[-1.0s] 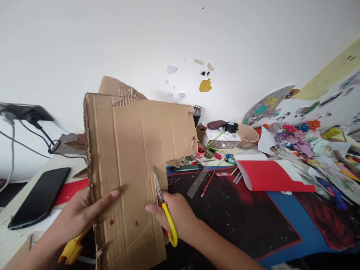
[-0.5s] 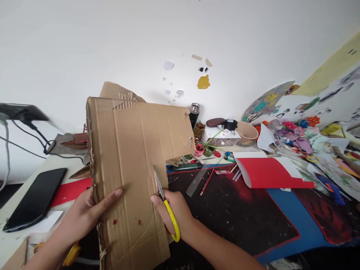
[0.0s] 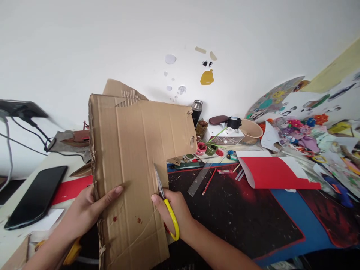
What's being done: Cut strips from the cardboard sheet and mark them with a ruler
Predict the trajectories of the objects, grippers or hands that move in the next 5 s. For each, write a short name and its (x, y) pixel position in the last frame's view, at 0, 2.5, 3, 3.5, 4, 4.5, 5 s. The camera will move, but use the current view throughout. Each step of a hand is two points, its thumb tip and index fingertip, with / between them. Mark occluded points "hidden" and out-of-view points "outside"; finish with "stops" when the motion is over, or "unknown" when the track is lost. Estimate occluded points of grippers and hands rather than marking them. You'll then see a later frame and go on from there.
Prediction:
large brown cardboard sheet: (136, 169) hidden (76, 130) (94, 151) (104, 157) (88, 147) (91, 151)
red and yellow scissors: (166, 202) (173, 223) (179, 228) stops
clear plastic ruler: (199, 180) (199, 180) (199, 180) (199, 180) (199, 180) (199, 180) (198, 189)
right hand: (152, 198)/(159, 208) (174, 233)/(164, 209) (196, 193)/(190, 183) (175, 180)/(167, 182) (171, 189)/(168, 190) (179, 185)/(175, 187) (197, 187)/(194, 180)

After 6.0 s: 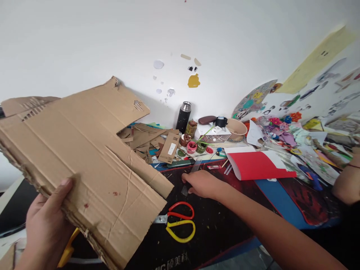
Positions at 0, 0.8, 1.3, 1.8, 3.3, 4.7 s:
large brown cardboard sheet: (85, 154) (89, 157) (88, 158) (87, 158) (109, 165) (108, 164)
clear plastic ruler: (189, 182) (186, 175) (179, 169) (179, 179) (152, 186) (156, 188)
left hand: (83, 181)/(75, 176) (82, 183)/(76, 178) (81, 182)/(75, 177) (87, 183)/(75, 181) (97, 193)/(92, 188) (101, 194)/(92, 188)
right hand: (190, 192)/(184, 182) (186, 179)/(185, 172) (181, 169)/(180, 170) (172, 165)/(171, 172) (144, 162)/(149, 169) (140, 162)/(151, 170)

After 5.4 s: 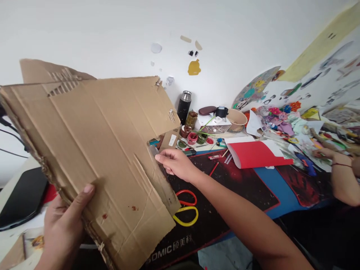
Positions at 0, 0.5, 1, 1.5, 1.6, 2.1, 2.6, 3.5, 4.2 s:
large brown cardboard sheet: (104, 154) (56, 152) (108, 165) (109, 133) (110, 124) (134, 106) (148, 116) (151, 129) (150, 132)
red and yellow scissors: (183, 208) (183, 208) (183, 208) (183, 208) (183, 208) (183, 208) (171, 208) (179, 210) (180, 216)
clear plastic ruler: (163, 175) (187, 174) (187, 182) stops
left hand: (101, 186)/(90, 181) (44, 187)/(41, 183) (79, 179)/(81, 181) unknown
right hand: (154, 156)/(161, 162) (178, 158)/(182, 163) (195, 139)/(185, 154) (207, 132)/(197, 141) (210, 132)/(198, 141) (171, 199)/(168, 191) (182, 212)/(173, 203) (188, 202)/(169, 202) (200, 226)/(165, 195)

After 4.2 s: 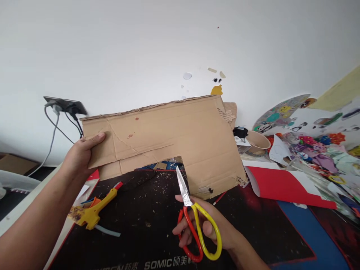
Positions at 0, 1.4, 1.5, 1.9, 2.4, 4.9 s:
large brown cardboard sheet: (172, 139) (168, 140) (166, 140) (162, 140) (155, 143) hidden
red and yellow scissors: (190, 211) (190, 204) (191, 201) (191, 195) (189, 192) (181, 197)
left hand: (112, 132)/(109, 131) (115, 132)/(112, 133) (115, 132)/(112, 134) (114, 138)/(110, 136) (104, 146)/(100, 139) unknown
right hand: (206, 234)/(175, 199) (184, 202)/(174, 199) (180, 200)/(175, 195) (180, 191)/(177, 189) (179, 185)/(180, 196) (172, 192)/(174, 199)

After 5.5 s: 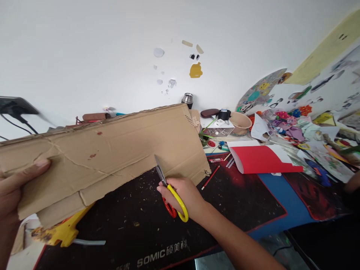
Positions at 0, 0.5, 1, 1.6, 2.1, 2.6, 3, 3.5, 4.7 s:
large brown cardboard sheet: hidden hidden hidden (126, 151) (129, 148) (136, 149) (145, 150) (141, 153) (138, 153)
right hand: (158, 188)/(160, 194) (157, 189)/(160, 191) (159, 187)/(164, 191) (159, 185)/(163, 191) (159, 184)/(164, 189) (159, 183)/(161, 189) (157, 182)/(162, 192) (150, 185)/(159, 189) (153, 186)/(159, 193)

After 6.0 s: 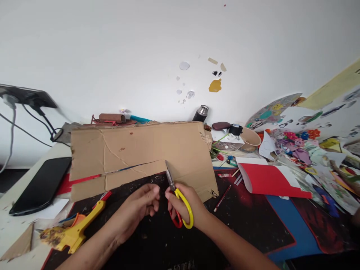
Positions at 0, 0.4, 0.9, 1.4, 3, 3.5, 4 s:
large brown cardboard sheet: (146, 154) (139, 156) (137, 158) (134, 159) (128, 161) stops
red and yellow scissors: (176, 195) (174, 204) (176, 207) (173, 210) (171, 205) (171, 206) (170, 203)
left hand: (161, 187)/(162, 195) (140, 165)/(147, 165) unknown
right hand: (164, 194)/(165, 196) (162, 205)/(162, 203) (167, 209)/(160, 201) (163, 236)/(157, 200) (157, 204)/(156, 204) (154, 204)/(157, 206) (156, 197)/(163, 207)

